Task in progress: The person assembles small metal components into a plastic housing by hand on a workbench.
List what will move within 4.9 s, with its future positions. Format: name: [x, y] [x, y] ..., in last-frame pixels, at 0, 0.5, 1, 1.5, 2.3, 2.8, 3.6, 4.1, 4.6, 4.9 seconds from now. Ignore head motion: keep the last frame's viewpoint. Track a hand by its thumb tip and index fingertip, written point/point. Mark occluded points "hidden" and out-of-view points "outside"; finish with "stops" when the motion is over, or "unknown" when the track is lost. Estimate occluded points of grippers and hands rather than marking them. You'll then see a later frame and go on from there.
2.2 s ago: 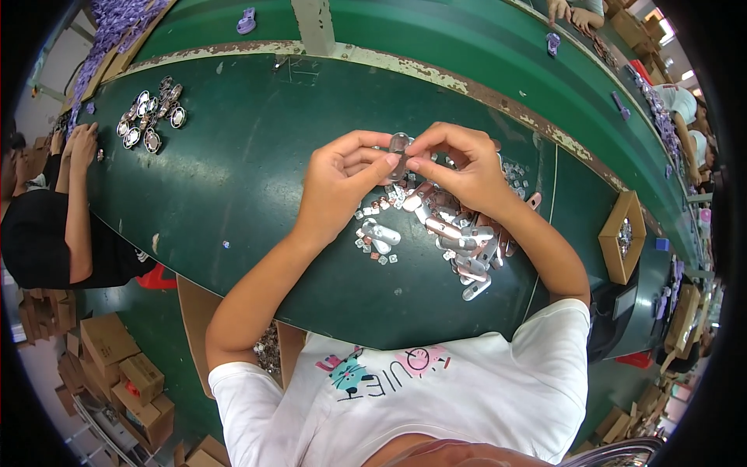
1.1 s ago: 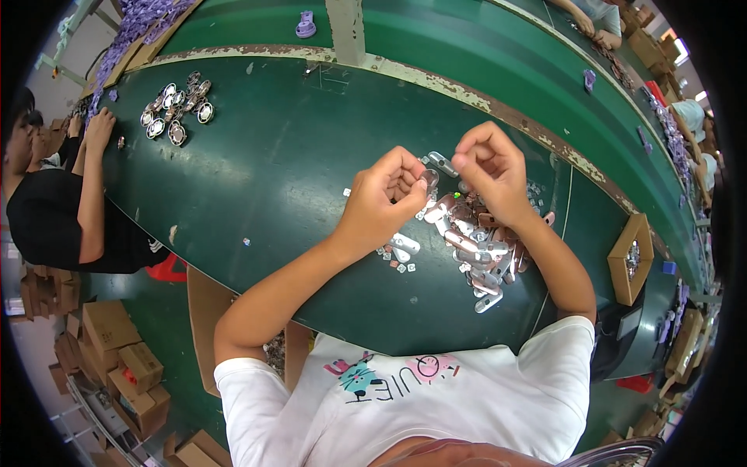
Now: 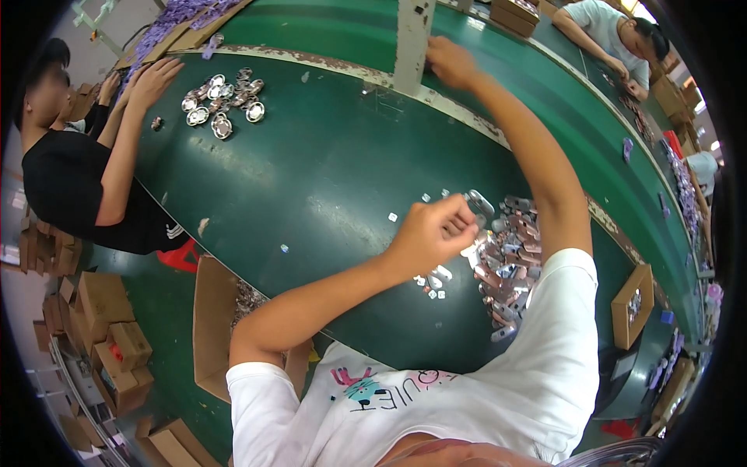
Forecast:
purple plastic fan housing: hidden [527, 204] [512, 217] [505, 217] [507, 218] [535, 224] [546, 223] [549, 144] [621, 172] [621, 172]
left hand: [476, 231]/[468, 227] [467, 215]/[465, 211] [463, 209]/[468, 215] [468, 217]/[472, 217] [466, 220]/[462, 217] [475, 222]/[472, 203] [479, 248]/[473, 232] [469, 246]/[472, 211] [464, 262]/[475, 238] [461, 227]/[464, 220]
right hand: [429, 64]/[417, 49] [512, 185]/[518, 149] [485, 201]/[497, 172] [473, 205]/[492, 178] [481, 208]/[476, 189] [490, 200]/[486, 186] [501, 194]/[495, 178] [551, 133]/[552, 128] [523, 152]/[528, 139] [491, 198]/[492, 193]

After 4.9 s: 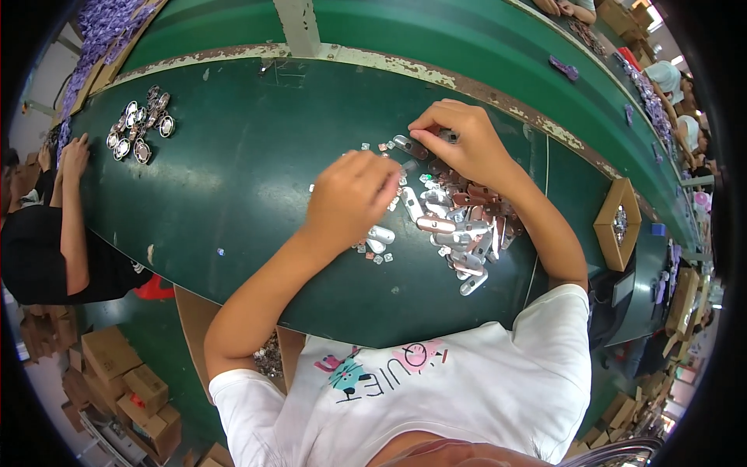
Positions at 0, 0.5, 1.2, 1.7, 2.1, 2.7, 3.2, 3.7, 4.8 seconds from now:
purple plastic fan housing: [262, 15] [262, 15] [262, 15] [262, 15] [262, 15] [262, 15] [262, 15] [262, 15] [412, 149]
oblong metallic cover plate: [394, 193] [377, 143] [373, 138] [379, 141] [383, 152] [392, 155] [394, 157] [394, 163] hidden
left hand: [392, 179]/[391, 171] [373, 148]/[371, 149] [372, 143]/[370, 145] [375, 147]/[372, 148] [381, 154]/[379, 152] [388, 158]/[391, 153] [390, 160]/[393, 154] [387, 164]/[389, 160] [392, 164]/[405, 166]
right hand: [419, 139]/[418, 133] [402, 171]/[400, 163] [406, 159]/[401, 157] [414, 173]/[407, 167] [403, 160]/[400, 148] [408, 156]/[400, 145] [404, 157]/[399, 146] [435, 42]/[442, 28] [398, 146]/[410, 111]

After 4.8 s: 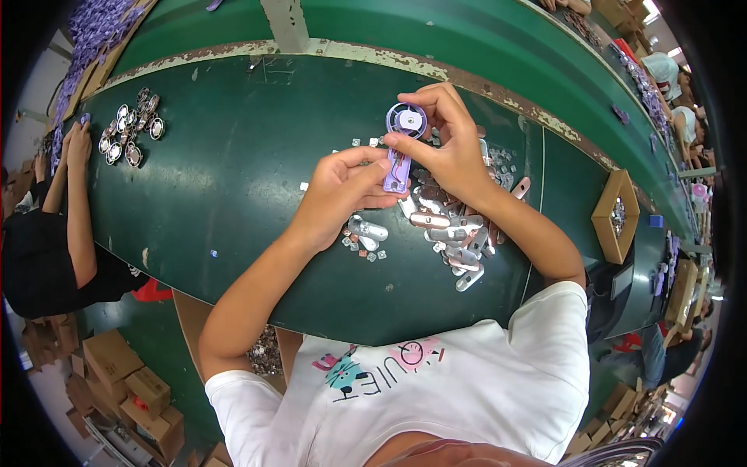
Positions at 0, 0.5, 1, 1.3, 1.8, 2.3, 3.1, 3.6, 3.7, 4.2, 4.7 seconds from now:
purple plastic fan housing: [402, 146] [392, 145] [390, 147] [392, 152] [397, 150] [398, 147] [493, 33] [557, 78] stops
left hand: [384, 160]/[397, 161] [387, 161]/[394, 159] [386, 166]/[390, 163] [387, 170]/[393, 166] [393, 165]/[391, 157] [403, 196]/[384, 187] [378, 166]/[380, 159] [366, 159]/[371, 153] [371, 164]/[376, 156] [397, 201]/[408, 188] [401, 180]/[406, 170]
right hand: [389, 141]/[401, 104] [392, 137]/[394, 100] [393, 139]/[386, 115] [395, 142]/[386, 119] [397, 132]/[389, 112] [403, 138]/[397, 109] [475, 33]/[493, 21] [403, 197]/[403, 185] [405, 193]/[403, 183] [426, 124]/[421, 115] [422, 147]/[419, 135]

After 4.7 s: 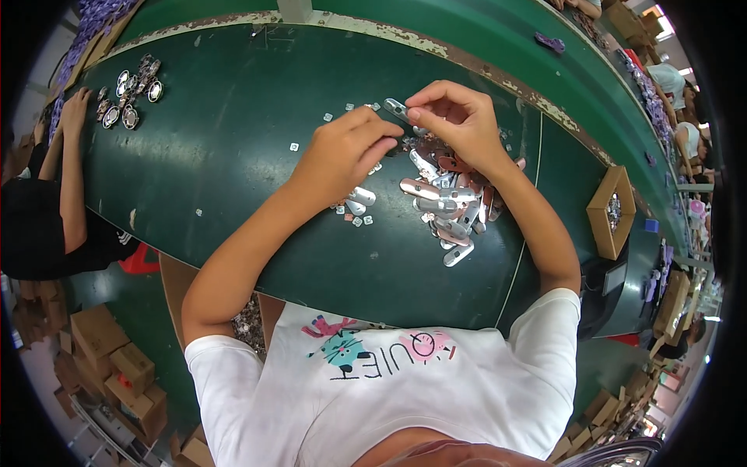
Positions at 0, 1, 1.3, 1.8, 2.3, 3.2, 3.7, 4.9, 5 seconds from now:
purple plastic fan housing: hidden hidden hidden hidden outside [473, 97] [418, 151] stops
oblong metallic cover plate: [397, 147] [386, 128] [387, 133] [388, 137] [376, 137] [402, 166] hidden hidden hidden
left hand: [391, 146]/[397, 136] [382, 129]/[384, 108] [382, 131]/[384, 112] [387, 135]/[390, 117] [376, 135]/[377, 119] [396, 160]/[404, 160] [398, 161]/[412, 163] [406, 170]/[403, 168] [405, 171]/[401, 166]
right hand: [414, 115]/[412, 103] [401, 132]/[393, 121] [401, 131]/[394, 115] [406, 125]/[406, 110] outside [480, 69]/[462, 50] [419, 142]/[419, 103] [419, 150]/[412, 118] [419, 152]/[414, 114]

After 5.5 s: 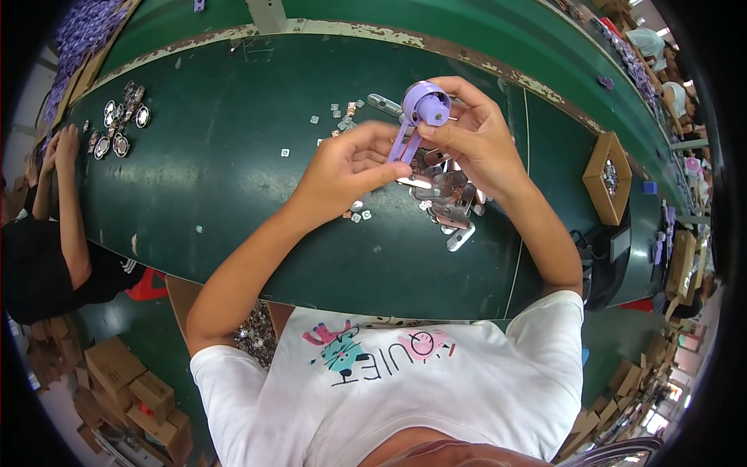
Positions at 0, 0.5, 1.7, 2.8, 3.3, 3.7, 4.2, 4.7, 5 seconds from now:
purple plastic fan housing: [417, 121] [413, 129] [539, 13] stops
oblong metallic cover plate: hidden hidden hidden [373, 131] [373, 134] [382, 132] [384, 141] [388, 148] [385, 143]
left hand: [406, 165]/[402, 145] [406, 188]/[389, 172] [388, 183]/[394, 172] [372, 129]/[371, 114] [373, 130]/[374, 116] [379, 139]/[385, 116] [385, 144]/[388, 120] [385, 144]/[388, 135] [385, 138]/[385, 129]
right hand: [423, 129]/[416, 92] [425, 126]/[422, 98] [407, 145]/[402, 132] [389, 138]/[389, 126] [391, 139]/[384, 126] [397, 138]/[387, 129] [406, 119]/[403, 104] outside outside

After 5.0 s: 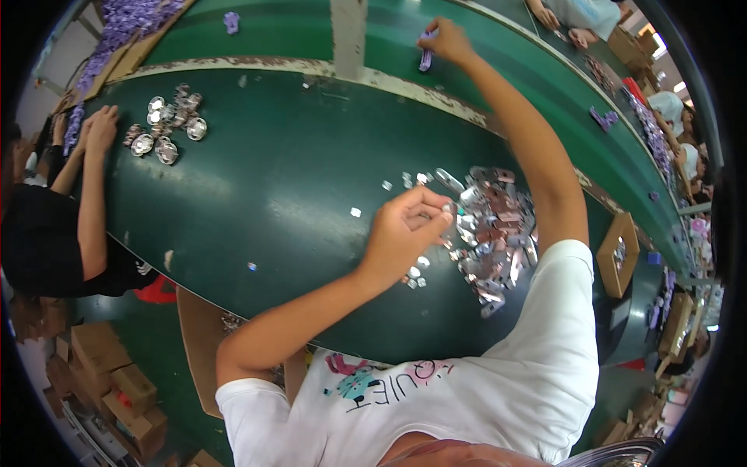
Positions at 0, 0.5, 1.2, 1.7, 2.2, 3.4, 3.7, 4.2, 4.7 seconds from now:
purple plastic fan housing: [427, 50] [504, 222] [492, 226] [492, 226] [499, 216] [487, 219] [505, 102] [581, 112] [581, 112]
left hand: [451, 218]/[450, 207] [441, 211]/[450, 204] [451, 222]/[444, 198] [449, 221]/[438, 185] [461, 239]/[453, 218] [457, 250]/[445, 227] [446, 236]/[436, 212] [410, 258]/[414, 245] [422, 194]/[422, 187]
right hand: [419, 39]/[429, 28] [480, 191]/[481, 160] [459, 204]/[462, 170] [463, 206]/[453, 171] [475, 199]/[470, 166] [480, 202]/[480, 165] [509, 88]/[508, 81] [485, 93]/[490, 83] [449, 250]/[450, 241]

